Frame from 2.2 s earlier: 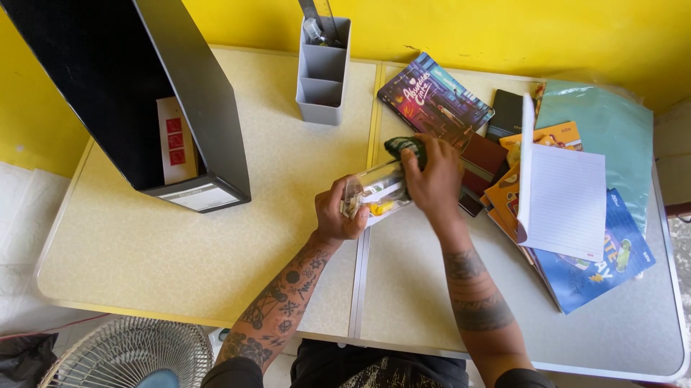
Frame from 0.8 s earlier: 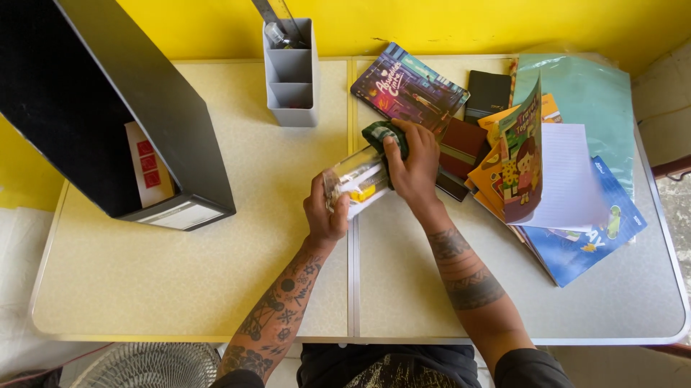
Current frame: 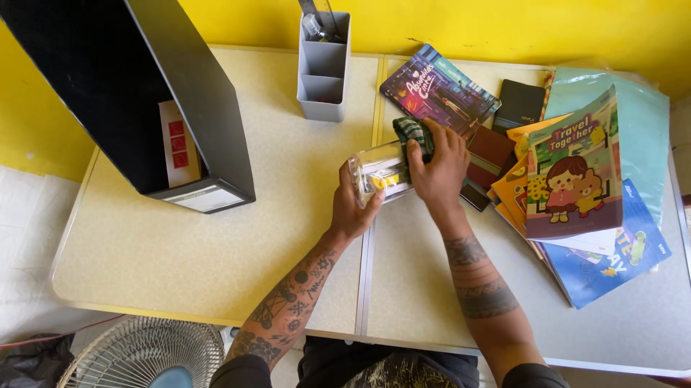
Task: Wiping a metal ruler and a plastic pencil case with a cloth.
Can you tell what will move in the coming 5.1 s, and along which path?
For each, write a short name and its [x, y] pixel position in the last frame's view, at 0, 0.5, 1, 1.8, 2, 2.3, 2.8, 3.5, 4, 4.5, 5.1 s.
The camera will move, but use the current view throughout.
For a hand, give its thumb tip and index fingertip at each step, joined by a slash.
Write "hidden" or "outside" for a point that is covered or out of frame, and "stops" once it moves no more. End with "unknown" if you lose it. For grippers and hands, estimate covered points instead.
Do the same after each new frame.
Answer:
clear plastic pencil case: [395, 168] [405, 183] [412, 176] [404, 171] [403, 169] [406, 170] [399, 177] [395, 170] [403, 172] [398, 172] [409, 172]
dark green plaid cloth: [415, 137] [410, 148] [388, 166] [395, 155] [408, 149] [433, 137] [408, 155] [405, 151] [374, 169] [422, 145] [422, 141]
left hand: [376, 187]/[356, 157] [386, 205]/[375, 166] [380, 204]/[372, 173] [368, 192]/[361, 164] [367, 190]/[363, 166] [389, 205]/[358, 158] [381, 196]/[361, 158] [376, 194]/[357, 159] [397, 213]/[358, 157] [392, 205]/[372, 164] [393, 207]/[383, 163]
right hand: [413, 142]/[428, 120] [413, 150]/[417, 136] [380, 172]/[389, 149] [398, 156]/[403, 140] [410, 147]/[414, 135] [436, 134]/[440, 125] [407, 158]/[413, 142] [406, 151]/[408, 136] [373, 172]/[380, 149] [421, 151]/[431, 133] [425, 146]/[429, 125]

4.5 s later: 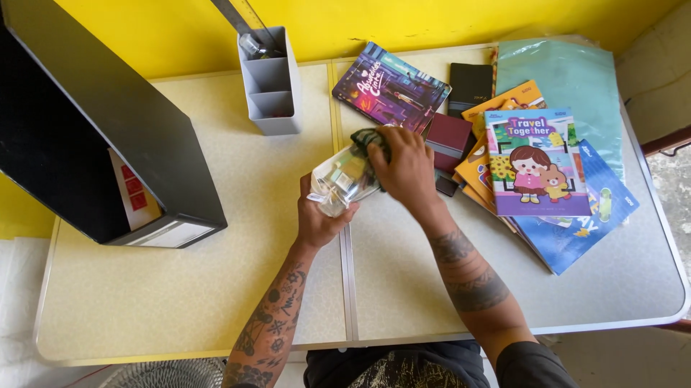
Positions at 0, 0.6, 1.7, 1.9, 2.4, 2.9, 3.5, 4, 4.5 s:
clear plastic pencil case: [356, 172] [367, 170] [375, 172] [381, 166] [377, 168] [381, 161] [369, 165] [364, 163] [364, 171]
dark green plaid cloth: [374, 142] [373, 137] [362, 142] [350, 158] [394, 136] [360, 162] [380, 132] [337, 167] [358, 152]
left hand: [356, 206]/[330, 169] [359, 207]/[340, 166] [371, 219]/[328, 162] [379, 209]/[333, 166] [370, 198]/[339, 165] [365, 199]/[339, 169] [370, 200]/[335, 169] [337, 195]/[317, 166] [342, 198]/[323, 169]
right hand: [373, 147]/[381, 128] [377, 143]/[377, 122] [359, 137]/[364, 131] [350, 157]/[354, 148] [395, 128]/[397, 124] [359, 164]/[365, 147] [380, 129]/[383, 120] [342, 170]/[343, 151] [359, 152]/[366, 138]

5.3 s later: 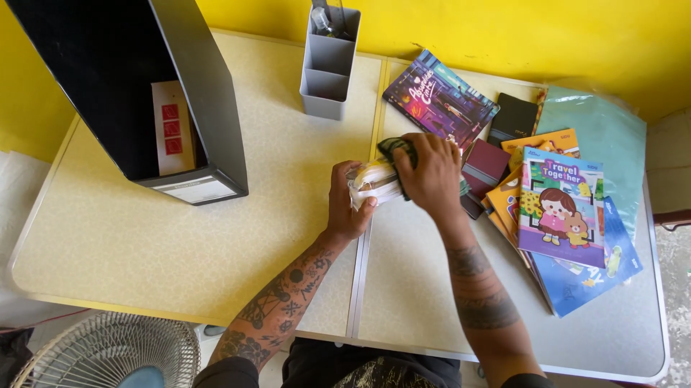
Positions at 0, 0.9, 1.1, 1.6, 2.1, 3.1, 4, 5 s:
dark green plaid cloth: [399, 151] [378, 160] [401, 161] [382, 163] [413, 148] [376, 157] [389, 147] [409, 137]
right hand: [398, 150]/[408, 141] [377, 164]/[384, 148] [401, 169]/[406, 148] [382, 168]/[391, 147] [414, 151]/[422, 134] [378, 160]/[383, 140] [389, 148]/[395, 132] [408, 134]/[415, 126]

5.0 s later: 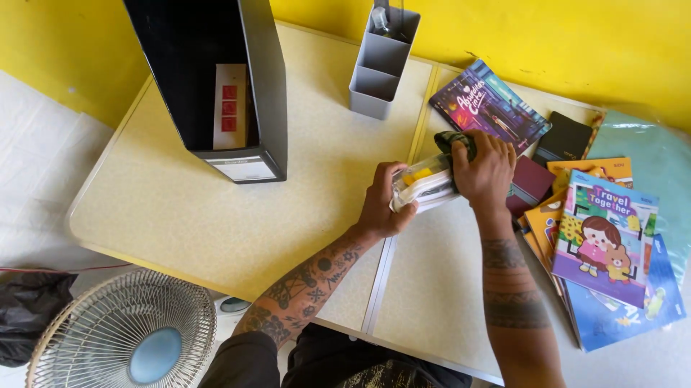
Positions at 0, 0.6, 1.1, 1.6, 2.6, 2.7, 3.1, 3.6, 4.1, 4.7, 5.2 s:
clear plastic pencil case: [437, 180] [443, 185] [447, 189] [437, 189] [447, 183] [440, 185] [435, 189] [443, 191] [449, 193] [447, 187] [437, 187]
dark green plaid cloth: [457, 145] [447, 145] [431, 169] [443, 153] [436, 166] [435, 161] [447, 155] [460, 149] [434, 159] [440, 160] [453, 158]
left hand: [412, 199]/[400, 163] [415, 204]/[409, 169] [416, 210]/[411, 173] [418, 204]/[412, 171] [423, 211]/[417, 172] [425, 209]/[416, 172] [424, 210]/[416, 174] [428, 212]/[421, 177] [429, 216]/[424, 181] [427, 213]/[417, 175] [426, 209]/[415, 172]
right hand: [456, 142]/[464, 136] [450, 139]/[458, 134] [433, 169]/[441, 154] [446, 150]/[455, 145] [443, 169]/[449, 154] [441, 161]/[446, 148] [446, 155]/[453, 149] [464, 149]/[470, 138] [434, 160]/[438, 153] [442, 162]/[448, 151] [453, 161]/[462, 149]

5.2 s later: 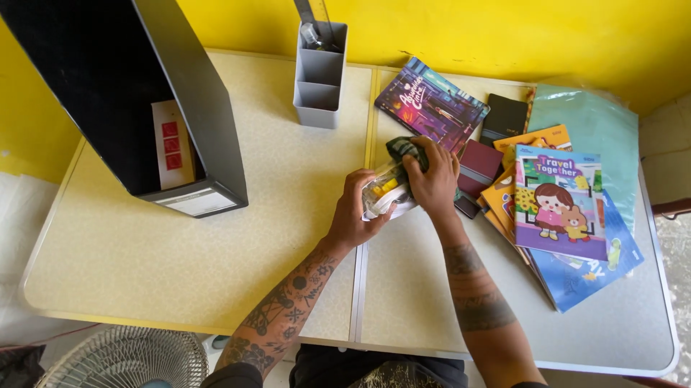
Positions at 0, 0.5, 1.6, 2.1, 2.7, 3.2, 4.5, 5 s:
clear plastic pencil case: [397, 183] [398, 186] [400, 178] [399, 185] [405, 183] [403, 181] [396, 180] [382, 173]
dark green plaid cloth: [407, 152] [405, 149] [387, 159] [408, 146] [394, 164] [380, 165] [424, 148] [402, 151]
left hand: [392, 206]/[373, 173] [391, 205]/[373, 172] [383, 198]/[362, 171] [386, 203]/[367, 173] [387, 204]/[369, 174] [382, 201]/[363, 172] [371, 192]/[356, 173] [350, 178]/[348, 173]
right hand: [407, 155]/[413, 142] [408, 154]/[411, 136] [392, 163]/[397, 148] [409, 145]/[414, 134] [400, 165]/[402, 150] [381, 168]/[385, 156] [429, 144]/[433, 139] [401, 156]/[406, 140]

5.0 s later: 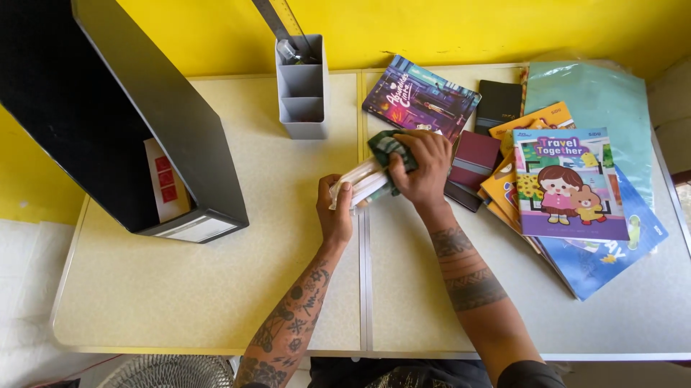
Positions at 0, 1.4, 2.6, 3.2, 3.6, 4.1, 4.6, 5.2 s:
clear plastic pencil case: [377, 176] [391, 177] [395, 185] [389, 193] [387, 187] [391, 182] [379, 178] [378, 177]
dark green plaid cloth: [393, 152] [381, 164] [360, 183] [390, 161] [372, 167] [348, 181] [390, 153] [391, 151]
left hand: [345, 184]/[343, 179] [375, 216]/[355, 178] [356, 208]/[363, 193] [343, 198]/[366, 204] [332, 190]/[360, 200] [324, 186]/[354, 193] [328, 187]/[357, 198] [329, 190]/[358, 196]
right hand: [393, 158]/[396, 141] [383, 169]/[383, 154] [363, 180]/[365, 170] [398, 156]/[397, 145] [373, 172]/[375, 151] [346, 191]/[358, 164] [390, 160]/[397, 140] [391, 159]/[398, 140]

